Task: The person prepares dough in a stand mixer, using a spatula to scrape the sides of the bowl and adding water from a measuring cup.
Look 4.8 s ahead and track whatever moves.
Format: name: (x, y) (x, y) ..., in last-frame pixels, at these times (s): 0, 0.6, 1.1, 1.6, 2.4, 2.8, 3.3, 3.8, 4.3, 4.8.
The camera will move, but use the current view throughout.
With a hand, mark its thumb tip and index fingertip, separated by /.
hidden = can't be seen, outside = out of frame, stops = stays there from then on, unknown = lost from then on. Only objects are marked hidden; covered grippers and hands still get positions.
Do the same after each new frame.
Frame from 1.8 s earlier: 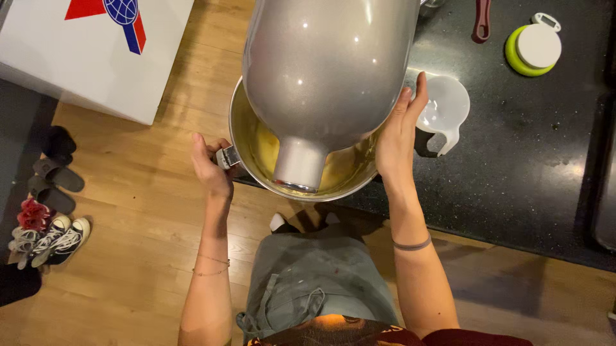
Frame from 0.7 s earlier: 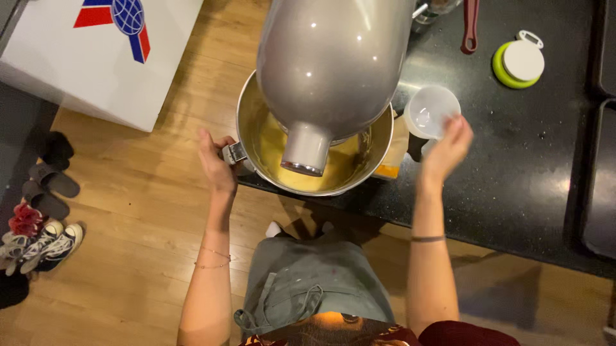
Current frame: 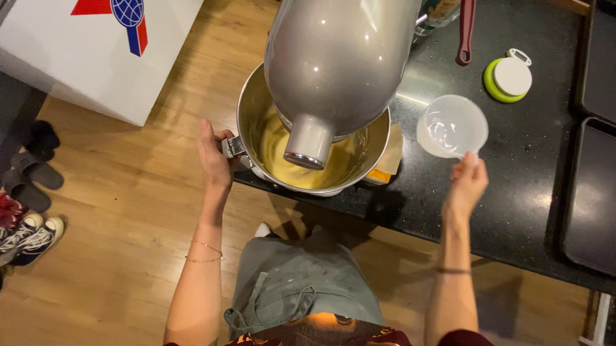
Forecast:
translucent plastic measuring cup: (452, 128) (435, 136) (415, 131) (407, 129) (401, 131) (399, 131) (403, 132) (436, 125) (427, 120) (433, 119)
right hand: (472, 154)/(459, 167) (494, 160)/(484, 182) (465, 152)/(465, 172) (455, 148)/(459, 163) (446, 146)/(456, 160) (441, 148)/(455, 160) (449, 146)/(457, 161) (463, 152)/(454, 168) (436, 141)/(428, 146) (389, 102)/(403, 87)

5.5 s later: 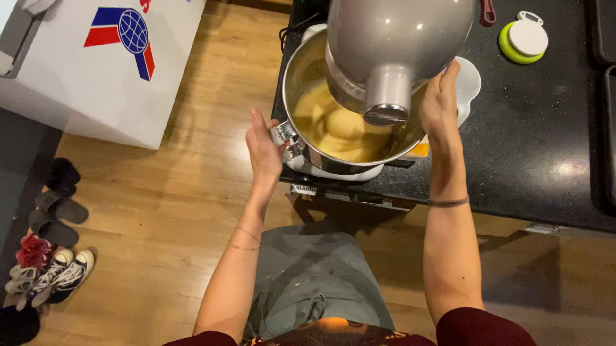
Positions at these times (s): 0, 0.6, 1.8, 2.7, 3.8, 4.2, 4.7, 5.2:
left hand: (250, 111)/(285, 125) (245, 115)/(278, 123) (377, 125)/(340, 96) (479, 104)/(447, 130) (464, 100)/(434, 131) (474, 105)/(437, 134) (470, 119)/(439, 138) (469, 116)/(436, 135)
right hand: (437, 71)/(437, 56) (434, 74)/(436, 57) (399, 51)/(386, 58) (397, 41)/(391, 41) (399, 37)/(397, 28) (403, 41)/(401, 30) (400, 38)/(394, 32) (395, 46)/(397, 26)

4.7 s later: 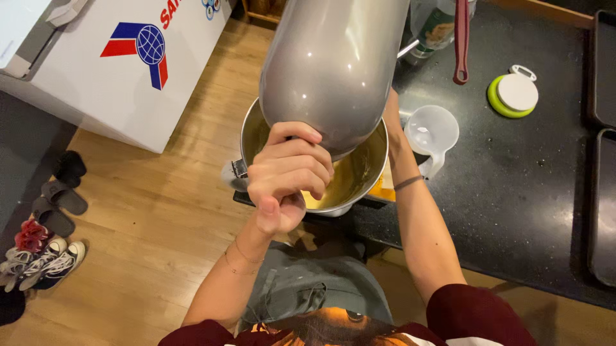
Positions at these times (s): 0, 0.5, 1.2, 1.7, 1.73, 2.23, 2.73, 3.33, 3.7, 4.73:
spatula with dark red handle: (462, 31) (462, 31) (462, 31) (462, 31) (462, 31) outside (519, 226) (362, 130) (361, 130) (356, 207)
silver stand mixer tilt head: (331, 67) (331, 67) (331, 67) (325, 53) (322, 54) (325, 7) (361, 28) stops
left hand: (268, 198)/(311, 195) (270, 195)/(311, 193) (266, 199)/(314, 193) (317, 214)/(306, 215) (314, 214)/(305, 215) outside/(310, 67) (201, 118)/(216, 123) (213, 163)/(241, 183) (209, 165)/(229, 193) (195, 161)/(219, 182)
right hand: (363, 83)/(359, 77) (357, 91)/(361, 72) (362, 83)/(364, 72) (441, 76)/(389, 95) (445, 87)/(394, 105) (462, 40)/(448, 55) (553, 234)/(562, 208) (378, 135)/(358, 111) (394, 112)/(354, 121) (371, 205)/(378, 220)

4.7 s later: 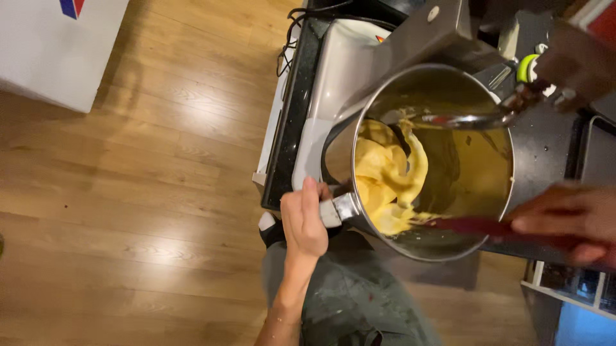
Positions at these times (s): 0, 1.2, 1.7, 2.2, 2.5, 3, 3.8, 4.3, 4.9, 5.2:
spatula with dark red handle: (496, 228) (590, 213) (602, 212) (614, 254) (603, 262) (589, 243) (588, 185) (525, 162) (469, 239) (446, 231)
left hand: (307, 179)/(325, 203) (307, 182)/(330, 196) (290, 182)/(313, 188) (304, 181)/(325, 194) (312, 179)/(329, 187) (322, 182)/(340, 202) (322, 181)/(338, 200) (315, 181)/(329, 208) (307, 178)/(320, 197) (311, 180)/(325, 202)
right hand: (511, 225)/(503, 236) (535, 213)/(491, 213) (610, 214)/(554, 212) outside/(583, 278) outside outside/(591, 207) outside/(610, 165) (570, 170)/(519, 145) (467, 232)/(457, 252) (428, 224)/(408, 221)

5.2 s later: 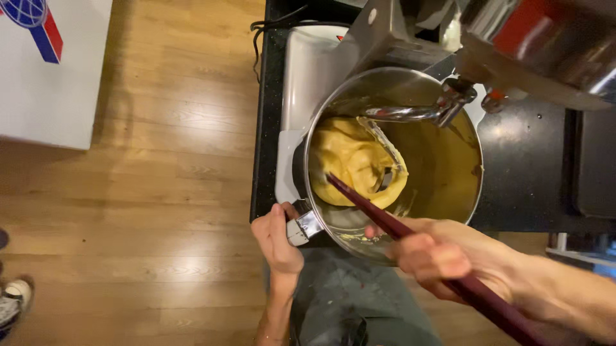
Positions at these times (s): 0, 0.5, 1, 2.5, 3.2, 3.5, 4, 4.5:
spatula with dark red handle: (414, 238) (445, 247) (539, 168) (476, 115) (482, 115) stops
silver stand mixer tilt head: (544, 48) (544, 48) (544, 48) outside (435, 42) (410, 56) (402, 50) (402, 50)
right hand: (403, 229)/(381, 230) (434, 227)/(412, 236) (537, 175)/(497, 187) (481, 131)/(490, 119) (512, 50)/(497, 47) outside (415, 83)/(412, 66) (414, 53)/(400, 72)

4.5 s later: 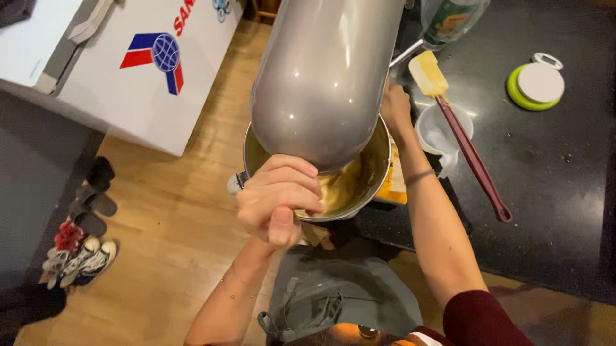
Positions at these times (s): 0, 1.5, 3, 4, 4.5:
left hand: (287, 205)/(315, 200) (226, 149)/(241, 178) (224, 147)/(238, 176) (222, 148)/(234, 180) (218, 166)/(236, 178)
right hand: (380, 77)/(377, 94) (377, 125)/(375, 106) (373, 125)/(374, 110) (373, 120)/(373, 106) (499, 159)/(499, 156)

